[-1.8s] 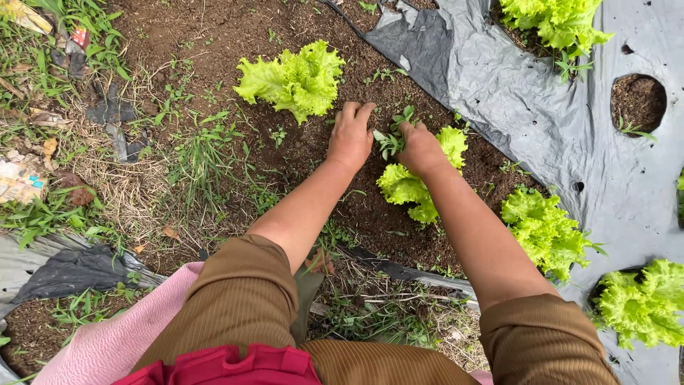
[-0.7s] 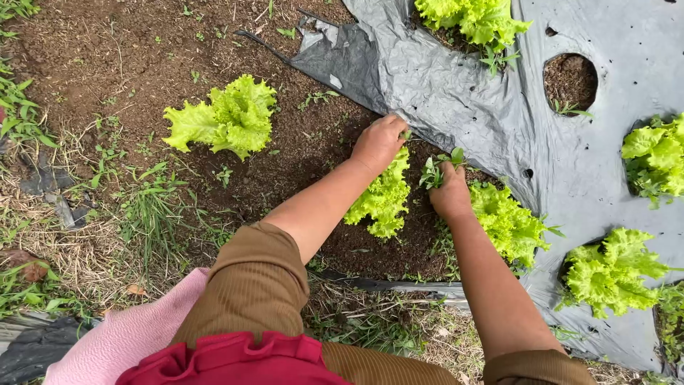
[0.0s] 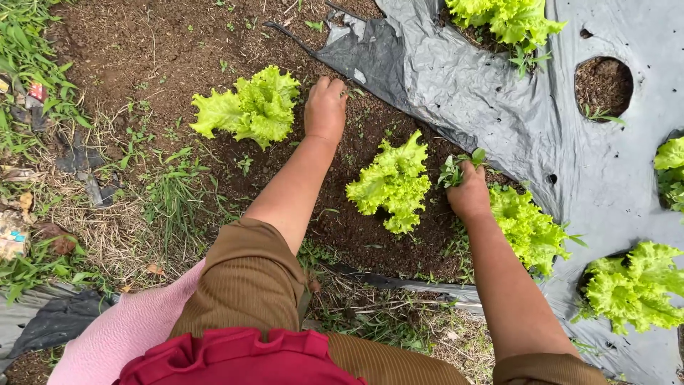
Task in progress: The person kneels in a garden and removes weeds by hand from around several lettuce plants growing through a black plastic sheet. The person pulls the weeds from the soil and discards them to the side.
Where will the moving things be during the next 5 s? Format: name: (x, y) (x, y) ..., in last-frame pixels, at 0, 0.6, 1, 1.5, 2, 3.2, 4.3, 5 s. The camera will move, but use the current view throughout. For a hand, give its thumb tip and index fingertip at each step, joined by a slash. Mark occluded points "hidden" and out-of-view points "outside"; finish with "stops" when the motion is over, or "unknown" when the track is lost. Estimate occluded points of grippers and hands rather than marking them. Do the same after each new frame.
bunch of leafy green weeds: (457, 168) (458, 168) (552, 79) (538, 58) (549, 53) (551, 52) (471, 240) (475, 247)
small weed sprigs: (348, 92) (378, 103) (375, 98) (374, 95) (375, 96) (375, 98) hidden hidden
left hand: (344, 97)/(344, 92) (370, 104)/(369, 99) (371, 97)/(369, 95) (371, 93)/(370, 93) (373, 100)/(371, 95) (370, 100)/(371, 96) (420, 250)/(432, 238) (439, 232)/(443, 216)
right hand: (450, 190)/(456, 174) (449, 191)/(458, 170) (520, 86)/(536, 80) (532, 57)/(531, 59) (523, 66)/(532, 50) (523, 44)/(531, 45) (466, 261)/(475, 246) (451, 261)/(467, 253)

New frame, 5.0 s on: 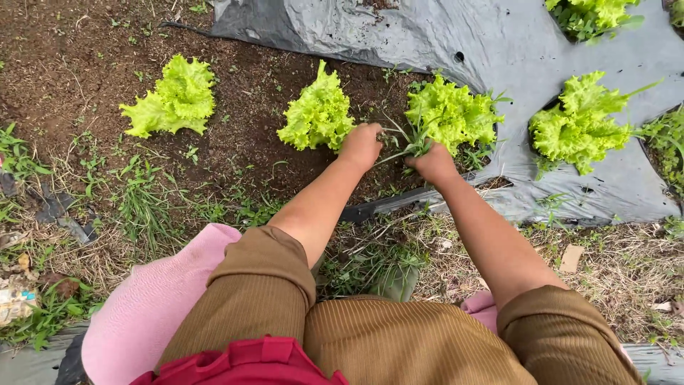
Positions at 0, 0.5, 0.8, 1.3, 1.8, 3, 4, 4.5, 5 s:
bunch of leafy green weeds: (417, 144) (422, 173) (458, 165) (481, 152) (467, 150) (413, 166) (396, 169) (413, 146) (386, 104)
small weed sprigs: hidden hidden (411, 145) (408, 145) (408, 145) (394, 135) (385, 127) (374, 122) (362, 116)
left hand: (382, 145)/(381, 130) (403, 145)/(410, 135) (402, 147)/(408, 133) (404, 153)/(406, 144) (405, 153)/(407, 143) (394, 143)/(396, 134) (388, 132)/(388, 125) (360, 150)/(356, 156) (363, 123)/(364, 116)
right hand: (400, 165)/(415, 155) (431, 189)/(431, 171) (434, 185)/(442, 177) (467, 168)/(482, 167) (462, 159)/(471, 158) (426, 184)/(424, 179) (383, 187)/(397, 176) (399, 155)/(419, 153) (393, 118)/(395, 116)

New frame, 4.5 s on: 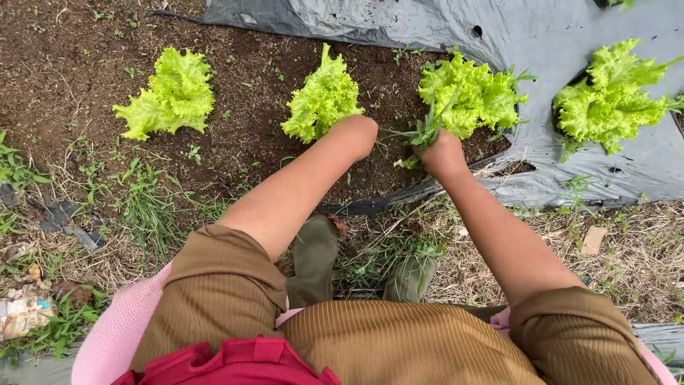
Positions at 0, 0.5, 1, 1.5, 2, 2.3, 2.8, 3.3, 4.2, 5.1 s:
bunch of leafy green weeds: (424, 135) (393, 90) (414, 138) (413, 140) (410, 141) (409, 144) (409, 141) (408, 141) (408, 143) outside
small weed sprigs: (383, 112) (370, 108) (372, 91) (375, 77) (382, 52) (405, 61) (413, 54) (427, 52) (452, 50) (438, 42)
left hand: (368, 143)/(364, 148) (371, 115)/(372, 106) (362, 86)/(359, 89) (362, 84)/(371, 72) (388, 58)/(387, 50) (398, 66)/(402, 56) (408, 62)/(409, 50) (415, 66)/(429, 55) (432, 57)/(456, 36) (433, 51)/(435, 36)
right hand: (410, 145)/(430, 141) (401, 105)/(403, 103) (398, 157)/(422, 149) (398, 157)/(413, 155) (396, 160)/(415, 157) (397, 158)/(412, 151) (397, 158)/(409, 153) (398, 159)/(411, 152) (398, 157)/(408, 149) outside

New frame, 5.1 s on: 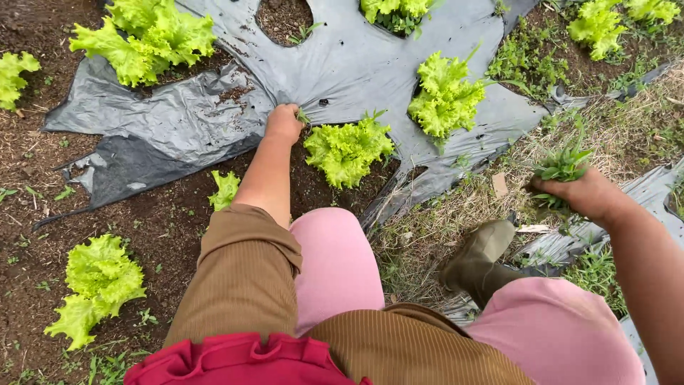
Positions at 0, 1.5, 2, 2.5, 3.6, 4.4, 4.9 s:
bunch of leafy green weeds: (560, 171) (477, 140) (495, 122) (381, 144) (384, 155) (394, 121) (396, 118)
small weed sprigs: (302, 115) (406, 159) (378, 153) (374, 157) (369, 166) (370, 150) hidden
left hand: (303, 125)/(299, 111) (417, 162)/(404, 157) (383, 155)/(368, 154) (380, 157)/(375, 160) (371, 168)/(365, 162) (372, 150)/(373, 145) (358, 133)/(344, 134)
right hand: (535, 187)/(532, 181) (483, 160)/(468, 152) (509, 138)/(493, 131) (399, 161)/(390, 157) (401, 162)/(394, 161) (397, 138)/(400, 127) (397, 133)/(399, 127)

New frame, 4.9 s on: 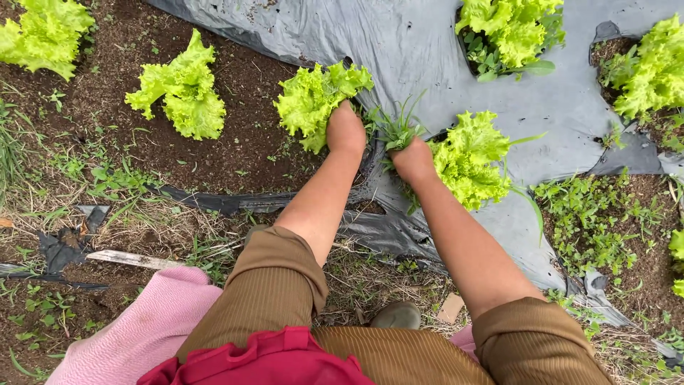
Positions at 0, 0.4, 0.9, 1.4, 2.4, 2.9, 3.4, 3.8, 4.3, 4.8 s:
bunch of leafy green weeds: (399, 133) (398, 130) (400, 130) (398, 132) (399, 132) (398, 130) (400, 131) (377, 129) (355, 118) (407, 132)
small weed sprigs: hidden hidden hidden hidden (354, 124) (352, 133) (350, 142) (342, 183) (329, 118) (333, 110)
left hand: (354, 114)/(344, 106) (361, 114)/(356, 127) (366, 113)/(364, 134) (375, 125)/(361, 133) (351, 129)/(346, 136) (368, 143)/(362, 139) (351, 138)/(347, 151) (342, 191)/(332, 193) (325, 119)/(311, 98) (328, 119)/(324, 100)
right hand: (386, 146)/(396, 146) (388, 147)/(398, 142) (387, 142)/(397, 137) (387, 145)/(396, 136) (388, 145)/(397, 135) (389, 145)/(397, 135) (390, 147)/(398, 140) (370, 150)/(380, 139) (362, 132)/(370, 131) (380, 131)/(388, 124)

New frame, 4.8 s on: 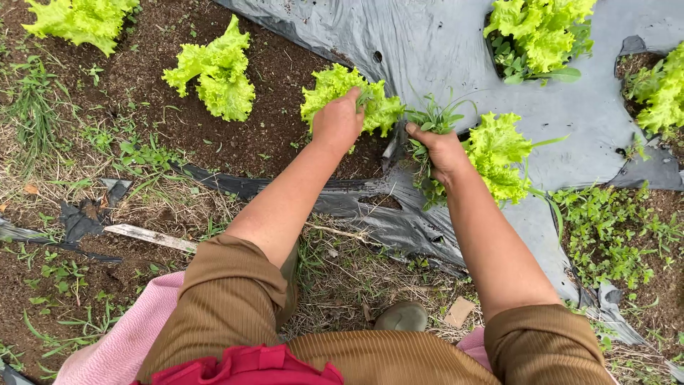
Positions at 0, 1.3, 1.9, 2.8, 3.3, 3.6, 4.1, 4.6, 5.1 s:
bunch of leafy green weeds: (433, 128) (539, 354) hidden hidden hidden hidden hidden hidden hidden
small weed sprigs: (363, 102) (559, 304) hidden hidden hidden hidden hidden hidden hidden
long-bladed grass weed: (530, 164) (530, 164) (530, 164) (571, 165) (513, 156) (509, 156) (582, 172) (479, 214) (510, 183)
left hand: (358, 110)/(355, 92) (563, 314)/(558, 303) (479, 209)/(494, 198) (471, 205)/(484, 195) (469, 216)/(479, 208) (466, 217)/(477, 210) (479, 217)/(500, 203) (491, 156)/(480, 147) (457, 198)/(445, 180)
right hand: (407, 125)/(414, 120) (523, 374)/(523, 361) (521, 218)/(523, 208) (549, 166)/(545, 170) (507, 166)/(499, 157) (501, 161)/(497, 158) (553, 167)/(556, 168) (466, 243)/(455, 222) (497, 190)/(490, 179)

